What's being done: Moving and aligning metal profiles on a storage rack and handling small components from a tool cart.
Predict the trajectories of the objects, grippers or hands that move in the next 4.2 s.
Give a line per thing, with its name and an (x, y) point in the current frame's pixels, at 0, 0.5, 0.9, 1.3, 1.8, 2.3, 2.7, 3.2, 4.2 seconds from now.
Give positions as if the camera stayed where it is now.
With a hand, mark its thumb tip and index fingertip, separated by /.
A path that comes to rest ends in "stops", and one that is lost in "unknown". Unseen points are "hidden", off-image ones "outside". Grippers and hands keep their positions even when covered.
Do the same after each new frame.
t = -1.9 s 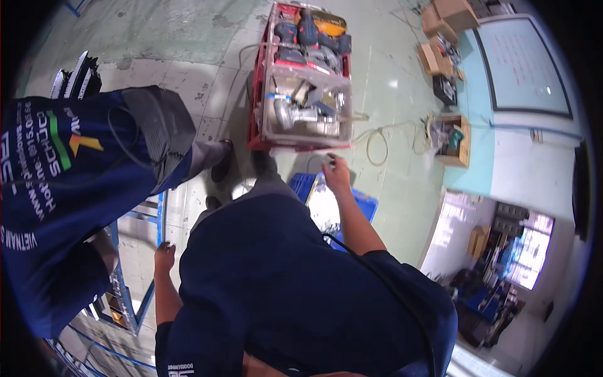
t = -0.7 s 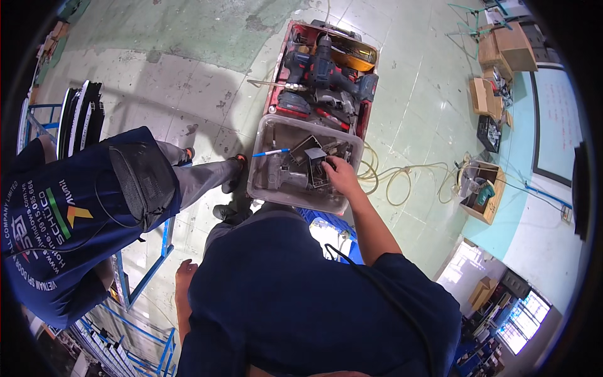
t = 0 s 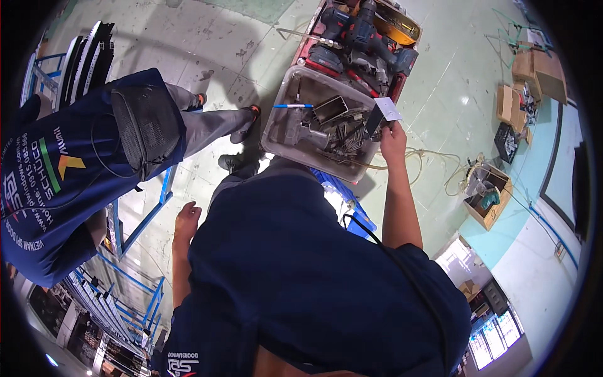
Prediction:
short black metal profile piece with white label: (382, 116) (330, 113) (328, 111) (329, 112) (327, 110) (328, 109) (329, 107) (327, 113) (343, 125)
left hand: (199, 210)/(195, 203) (207, 212)/(203, 206) (215, 216)/(210, 213) (221, 219)/(215, 217) (218, 211)/(213, 208) (220, 213)/(214, 208) (221, 220)/(216, 215) (222, 222)/(218, 219) (211, 227)/(208, 222)
right hand: (383, 126)/(383, 119) (344, 129)/(342, 119) (343, 120)/(341, 117) (344, 123)/(343, 118) (341, 114)/(342, 112) (341, 112)/(345, 108) (342, 111)/(346, 105) (343, 117)/(345, 114) (328, 133)/(339, 130)

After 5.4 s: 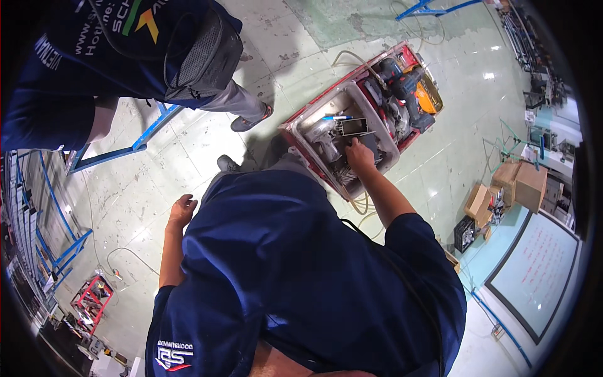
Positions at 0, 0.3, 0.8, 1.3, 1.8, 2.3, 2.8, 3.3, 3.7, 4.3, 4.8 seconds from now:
thin steel cutter blade: hidden hidden (229, 149) (108, 235) (147, 266) (160, 263) (119, 300) (142, 307) (145, 328) (140, 341) (132, 341)
left hand: (196, 202)/(191, 197) (201, 209)/(196, 205) (174, 196)/(171, 187) (109, 238)/(107, 234) (144, 264)/(152, 267) (159, 266)/(164, 264) (119, 300)/(122, 300) (142, 309)/(144, 308) (144, 329)/(147, 329) (139, 342)/(142, 341) (132, 342)/(133, 341)
right hand: (350, 151)/(351, 152) (359, 158)/(357, 154) (240, 151)/(243, 146) (109, 230)/(107, 228) (92, 218)/(91, 214) (91, 227)/(92, 222) (84, 234)/(86, 226) (95, 292)/(94, 289) (103, 305)/(103, 300) (106, 316)/(106, 313) (104, 325)/(103, 321)

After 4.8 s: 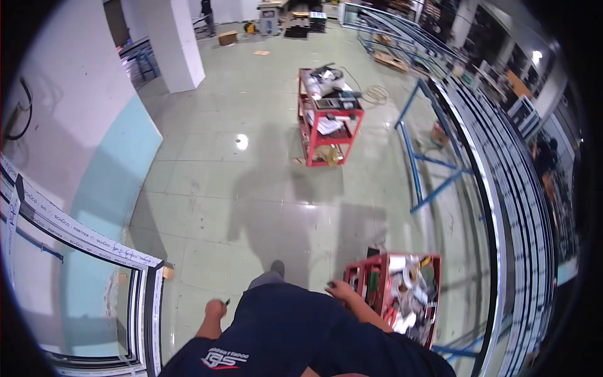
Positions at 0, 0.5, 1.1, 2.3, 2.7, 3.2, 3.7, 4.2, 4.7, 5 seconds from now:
thin steel cutter blade: (226, 303) (311, 161) (381, 120) (421, 77) (435, 82) stops
left hand: (225, 305)/(223, 307) (309, 163)/(306, 165) (382, 122)/(379, 124) (422, 77)/(421, 78) (434, 81)/(433, 82) stops
right hand: (325, 290)/(329, 284) (377, 252)/(376, 254) (417, 163)/(417, 167) (435, 86)/(439, 87) stops

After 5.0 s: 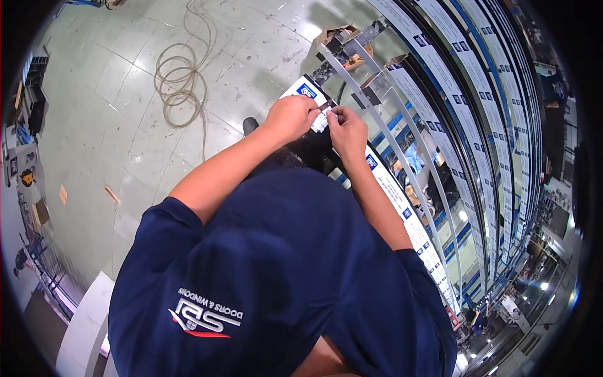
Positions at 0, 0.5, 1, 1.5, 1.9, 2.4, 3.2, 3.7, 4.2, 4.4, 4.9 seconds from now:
thin steel cutter blade: (322, 107) (323, 107) (325, 109) (317, 119) (314, 123) (294, 126) (317, 118) (324, 157) (328, 151) stops
scrap of white protective film: (321, 121) (323, 120) (323, 123) (320, 125) (320, 127) (344, 135) (333, 130) (340, 138) (334, 130) (332, 130) (329, 134)
left hand: (318, 112)/(314, 112) (321, 112)/(316, 111) (320, 113)/(315, 114) (309, 123)/(305, 123) (305, 128)/(302, 127) (287, 132)/(285, 130) (314, 120)/(311, 120) (324, 156)/(324, 159) (330, 151)/(331, 155) (331, 152)/(332, 156) (328, 150)/(326, 155)
right hand: (330, 114)/(334, 114) (332, 111)/(335, 111) (332, 112)/(334, 112) (330, 115)/(331, 118) (326, 119)/(328, 119) (352, 184)/(354, 181) (344, 150)/(333, 128) (340, 142)/(336, 136) (340, 135)/(333, 129) (338, 135)/(331, 128) (334, 138)/(330, 134)

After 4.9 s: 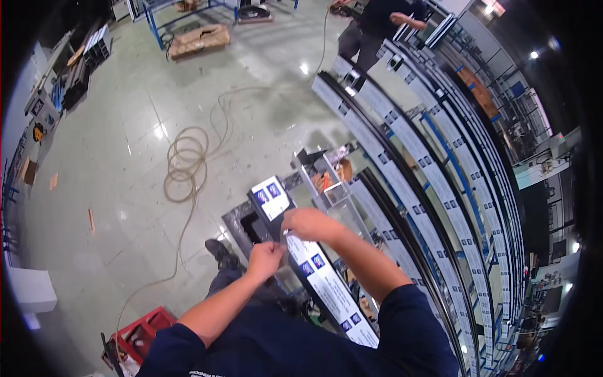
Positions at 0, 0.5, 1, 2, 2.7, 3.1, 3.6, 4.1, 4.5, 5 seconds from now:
thin steel cutter blade: (284, 249) (285, 248) (287, 243) (287, 243) (299, 241) (303, 238) (306, 238) (273, 260) (207, 284) (157, 300)
scrap of white protective film: (287, 233) (289, 230) (291, 226) (291, 225) (296, 220) (296, 216) (299, 212) (311, 191) hidden hidden
left hand: (284, 247)/(282, 253) (285, 242)/(280, 248) (290, 243)/(290, 250) (289, 240)/(289, 248) (300, 237)/(301, 244) (304, 234)/(304, 242) (305, 233)/(305, 241) (272, 261)/(271, 262) (203, 277)/(206, 279) (156, 303)/(161, 304)
right hand: (290, 236)/(288, 232) (293, 231)/(287, 229) (292, 230)/(289, 224) (291, 229)/(289, 224) (294, 223)/(291, 217) (294, 220)/(291, 215) (294, 215)/(291, 210) (307, 205)/(308, 192) (297, 227)/(311, 214) (245, 222)/(236, 214)

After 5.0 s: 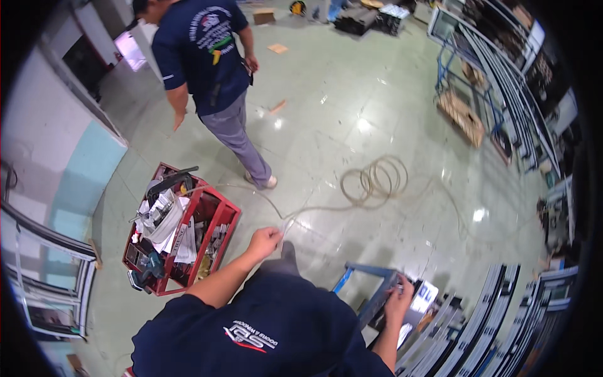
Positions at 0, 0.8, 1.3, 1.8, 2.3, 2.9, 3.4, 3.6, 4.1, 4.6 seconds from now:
thin steel cutter blade: (284, 234) (184, 267) (147, 260) (147, 264) hidden hidden hidden hidden hidden hidden
scrap of white protective film: hidden (327, 242) (323, 228) (292, 234) (253, 219) (341, 274) hidden hidden hidden hidden
left hand: (282, 234)/(280, 238) (182, 265)/(187, 265) (147, 260)/(149, 259) (147, 268)/(148, 269) (158, 208)/(155, 201) (339, 274)/(348, 266) (397, 260)/(401, 250) (429, 283)/(442, 275) (453, 285)/(446, 288) (458, 288)/(445, 295)
right hand: (397, 286)/(400, 276) (324, 238)/(326, 246) (321, 235)/(320, 229) (289, 241)/(287, 233) (262, 211)/(268, 203) (366, 307)/(372, 291) (375, 346)/(380, 349) (399, 325)/(403, 330) (399, 326)/(402, 329) (394, 333)/(397, 336)

